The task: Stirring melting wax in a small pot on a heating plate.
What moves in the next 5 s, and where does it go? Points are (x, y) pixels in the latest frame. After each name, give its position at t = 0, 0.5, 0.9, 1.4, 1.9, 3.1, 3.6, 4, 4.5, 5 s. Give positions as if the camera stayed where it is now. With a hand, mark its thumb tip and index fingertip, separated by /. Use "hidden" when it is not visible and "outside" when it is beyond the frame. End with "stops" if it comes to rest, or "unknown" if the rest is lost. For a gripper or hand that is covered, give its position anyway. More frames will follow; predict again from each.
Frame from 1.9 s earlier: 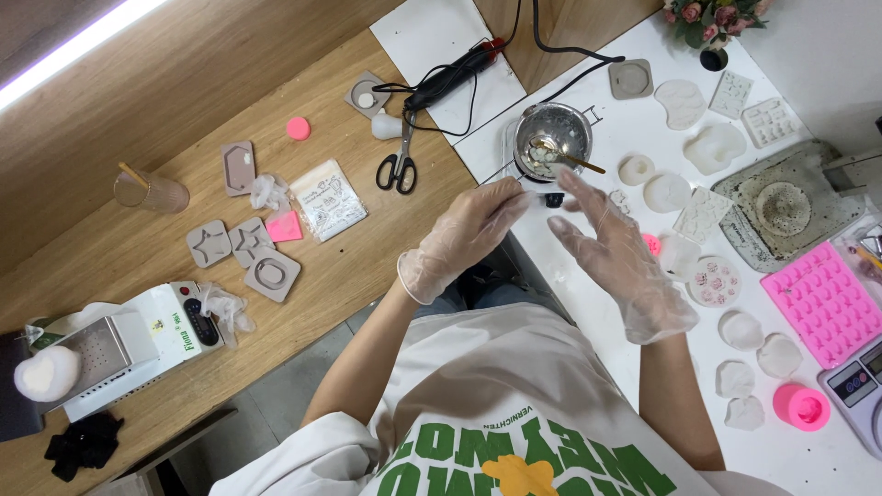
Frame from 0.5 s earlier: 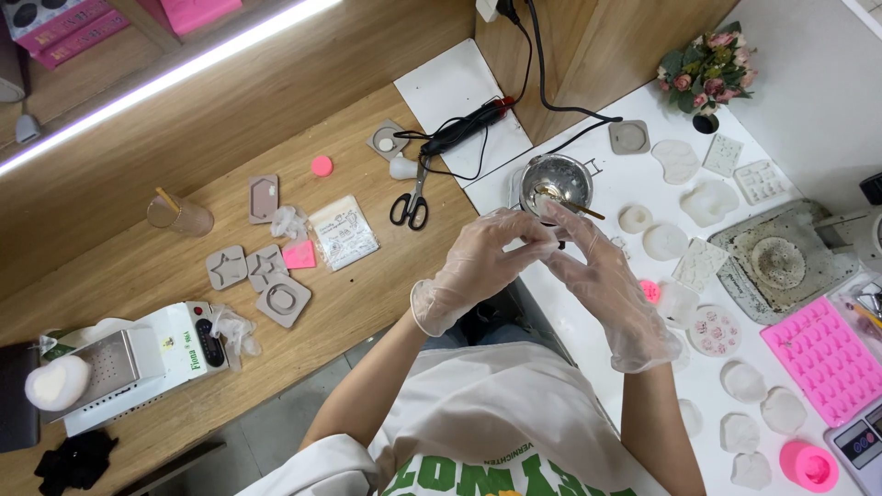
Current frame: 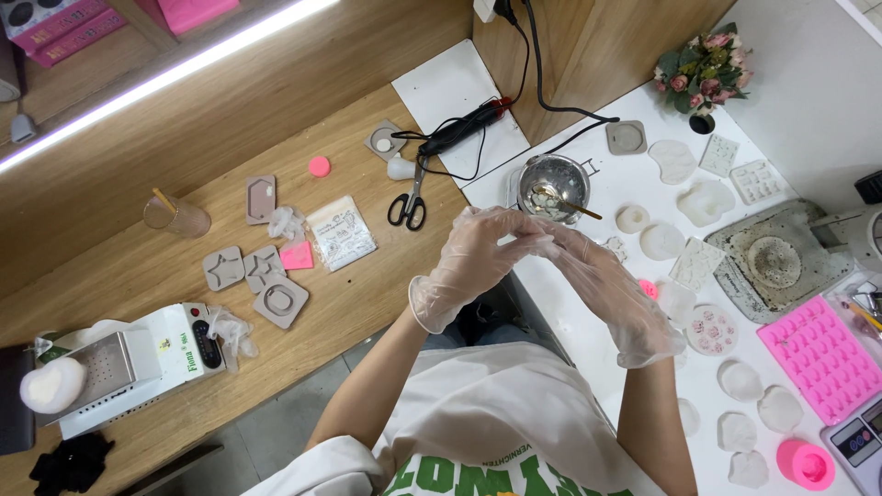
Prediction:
gold metal spoon: (569, 205) (569, 205) (569, 205) (569, 205) (569, 205) (559, 211) (532, 218) (550, 220) (564, 195) (567, 162)
left hand: (542, 244)/(542, 239) (484, 191)/(510, 188) (442, 181)/(504, 154) (445, 164)/(520, 135) (494, 247)/(477, 206) (485, 267)/(468, 230) unknown
right hand: (534, 231)/(535, 216) (561, 250)/(529, 245) (606, 251)/(575, 234) (620, 211)/(576, 187) (581, 228)/(596, 226) (576, 190)/(571, 205) (570, 190)/(562, 203) (580, 193)/(575, 200) (580, 190)/(576, 199) (571, 183)/(573, 188)

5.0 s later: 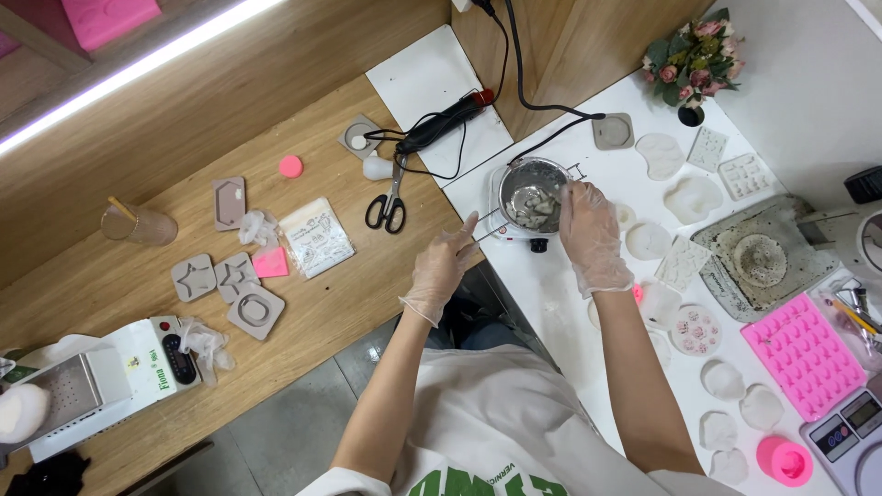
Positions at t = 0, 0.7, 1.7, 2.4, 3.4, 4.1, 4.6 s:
gold metal spoon: (551, 201) (552, 197) (555, 196) (540, 203) (533, 209) (551, 204) (554, 196)
right hand: (564, 191)/(566, 195) (567, 193)/(565, 202) (570, 192)/(569, 200) (541, 207)/(545, 214) (541, 218)/(538, 218) (562, 208)/(568, 215) (569, 195)/(570, 197)

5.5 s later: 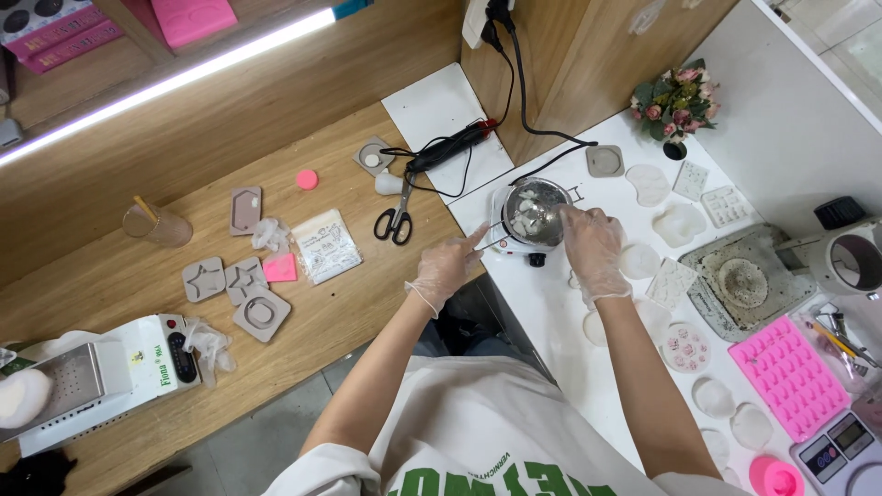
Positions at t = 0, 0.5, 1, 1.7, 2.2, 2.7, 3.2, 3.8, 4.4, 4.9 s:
right hand: (565, 220)/(561, 219) (559, 212)/(562, 214) (547, 225)/(552, 228) (566, 215)/(552, 215) (555, 223)/(553, 225) (550, 232)/(554, 230) (572, 225)/(572, 224) (564, 220)/(565, 226) (553, 223)/(550, 228) (559, 213)/(556, 222)

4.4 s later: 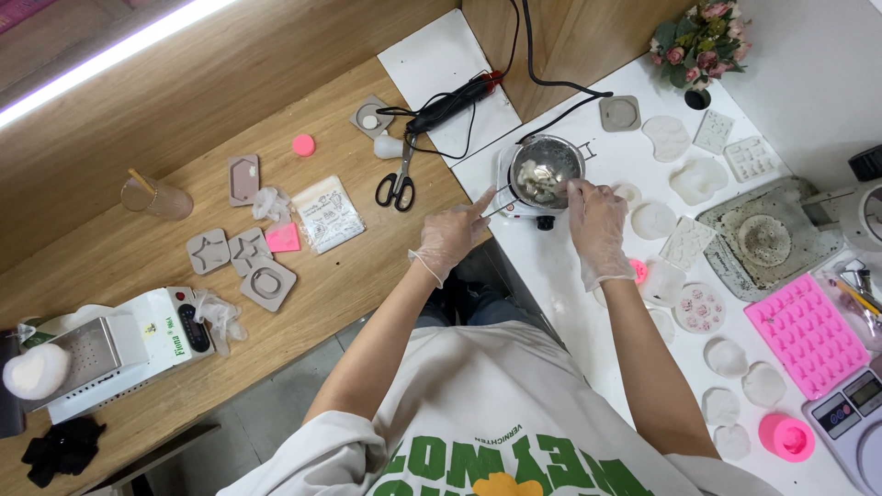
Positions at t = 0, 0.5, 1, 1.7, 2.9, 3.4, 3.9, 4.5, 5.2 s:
gold metal spoon: (557, 180) (558, 184) (566, 188) (571, 173) (566, 183) (577, 170) (565, 170) (563, 180) (570, 175)
right hand: (569, 185)/(566, 190) (575, 174)/(572, 183) (582, 191)/(583, 196) (577, 179)/(582, 184) (573, 179)/(568, 191) (589, 171)/(590, 172) (563, 171)/(564, 178) (564, 183)/(564, 190) (576, 180)/(574, 178)

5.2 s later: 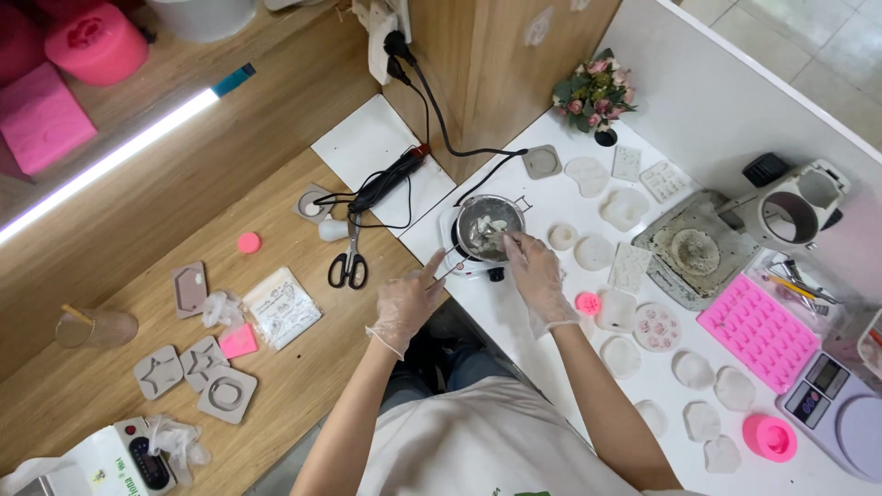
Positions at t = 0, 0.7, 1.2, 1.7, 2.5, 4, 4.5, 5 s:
right hand: (506, 239)/(506, 237) (504, 233)/(507, 237) (518, 231)/(522, 236) (511, 227)/(517, 226) (510, 227)/(515, 227) (516, 223)/(522, 226) (513, 225)/(521, 228) (501, 229)/(507, 231)

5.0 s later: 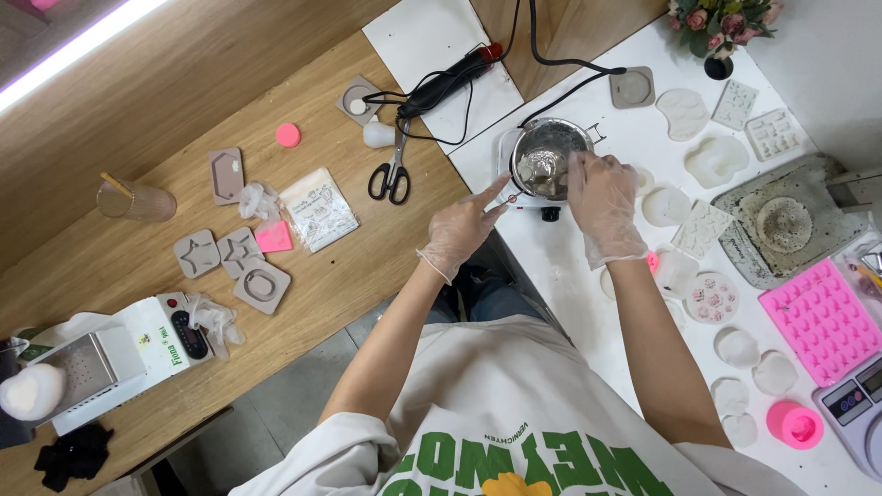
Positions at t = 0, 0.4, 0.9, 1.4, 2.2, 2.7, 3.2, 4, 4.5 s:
gold metal spoon: (557, 169) (566, 164) (560, 169) (556, 162) (563, 177) (575, 167) (561, 178) (558, 169) (574, 172)
right hand: (570, 158)/(577, 161) (579, 156)/(586, 162) (573, 158)/(579, 164) (563, 164)/(569, 162) (584, 162)/(564, 171) (589, 163)/(588, 171) (563, 180)/(562, 188) (575, 166)/(569, 179) (599, 161)/(593, 173)

